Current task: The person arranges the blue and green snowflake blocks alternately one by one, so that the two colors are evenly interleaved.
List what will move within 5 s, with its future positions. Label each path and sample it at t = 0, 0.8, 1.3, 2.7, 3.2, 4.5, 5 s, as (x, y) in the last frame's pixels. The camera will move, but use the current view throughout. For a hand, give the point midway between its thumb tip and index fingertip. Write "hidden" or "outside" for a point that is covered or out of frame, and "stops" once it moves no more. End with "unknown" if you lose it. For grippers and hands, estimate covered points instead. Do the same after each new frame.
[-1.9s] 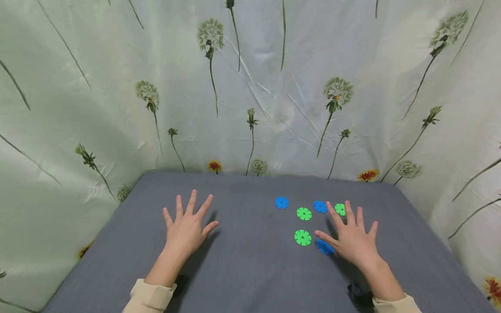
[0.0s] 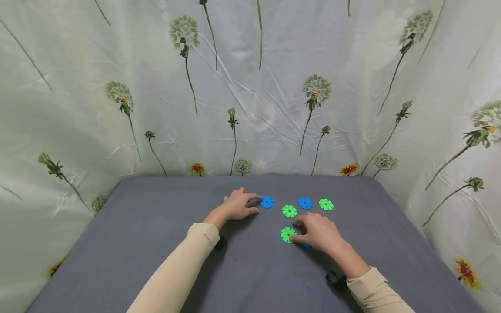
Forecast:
blue snowflake block: (267, 202) (265, 207) (264, 207) (260, 209) (260, 211) (253, 210) (245, 208)
left hand: (258, 205) (259, 208) (264, 205) (261, 211) (260, 212) (254, 213) (246, 210)

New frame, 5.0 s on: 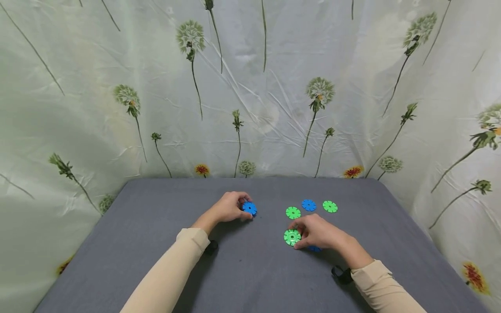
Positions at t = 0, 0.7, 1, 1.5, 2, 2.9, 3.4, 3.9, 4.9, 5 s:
blue snowflake block: (249, 209) (210, 211) stops
green snowflake block: (292, 237) (293, 236) (292, 237) (292, 236) (282, 232) (234, 211) (226, 208) stops
left hand: (250, 212) (210, 213) (206, 212) stops
right hand: (289, 243) (289, 243) (289, 243) (289, 242) (279, 239) (230, 216) (222, 212) stops

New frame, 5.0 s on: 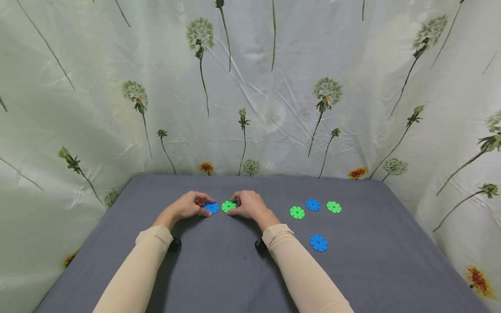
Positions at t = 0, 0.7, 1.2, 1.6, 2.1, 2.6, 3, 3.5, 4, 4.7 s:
left hand: (211, 209) (211, 210) (211, 211) (211, 210) (211, 210) (212, 208) (211, 210) (212, 207) (220, 205) (229, 208)
right hand: (225, 209) (225, 209) (225, 209) (229, 208) (251, 206) (277, 210) (294, 218) (309, 226) (318, 239) (321, 248)

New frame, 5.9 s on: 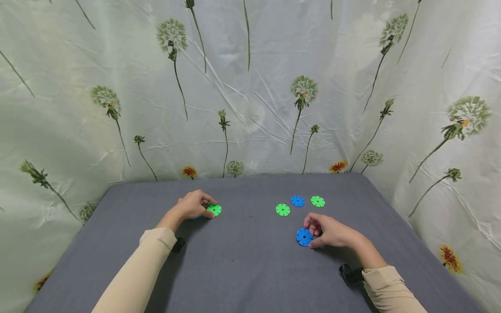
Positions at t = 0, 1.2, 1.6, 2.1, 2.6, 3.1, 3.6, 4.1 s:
blue snowflake block: (305, 237) (302, 236) (302, 236) (300, 234) (286, 219) (267, 208) (251, 205) (241, 208)
right hand: (305, 240) (300, 240) (300, 240) (298, 238) (284, 223) (264, 211) (248, 208) (237, 209)

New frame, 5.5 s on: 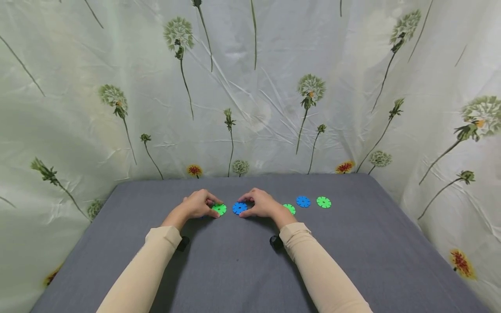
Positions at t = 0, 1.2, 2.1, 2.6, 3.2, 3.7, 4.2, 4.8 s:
left hand: (219, 211) (219, 211) (219, 212) (219, 212) (223, 210) (232, 208) (239, 208) (240, 210)
right hand: (235, 210) (236, 211) (235, 210) (235, 211) (244, 207) (275, 208) (283, 213) (284, 215)

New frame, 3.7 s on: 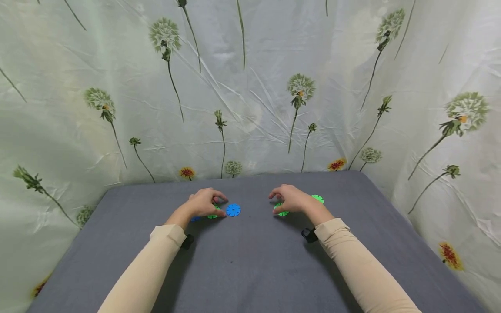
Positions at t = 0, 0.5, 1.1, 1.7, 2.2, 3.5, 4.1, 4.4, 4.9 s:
right hand: (268, 208) (276, 212) (277, 215) (280, 218) (281, 218) (280, 219) (280, 220) (279, 220) (269, 213)

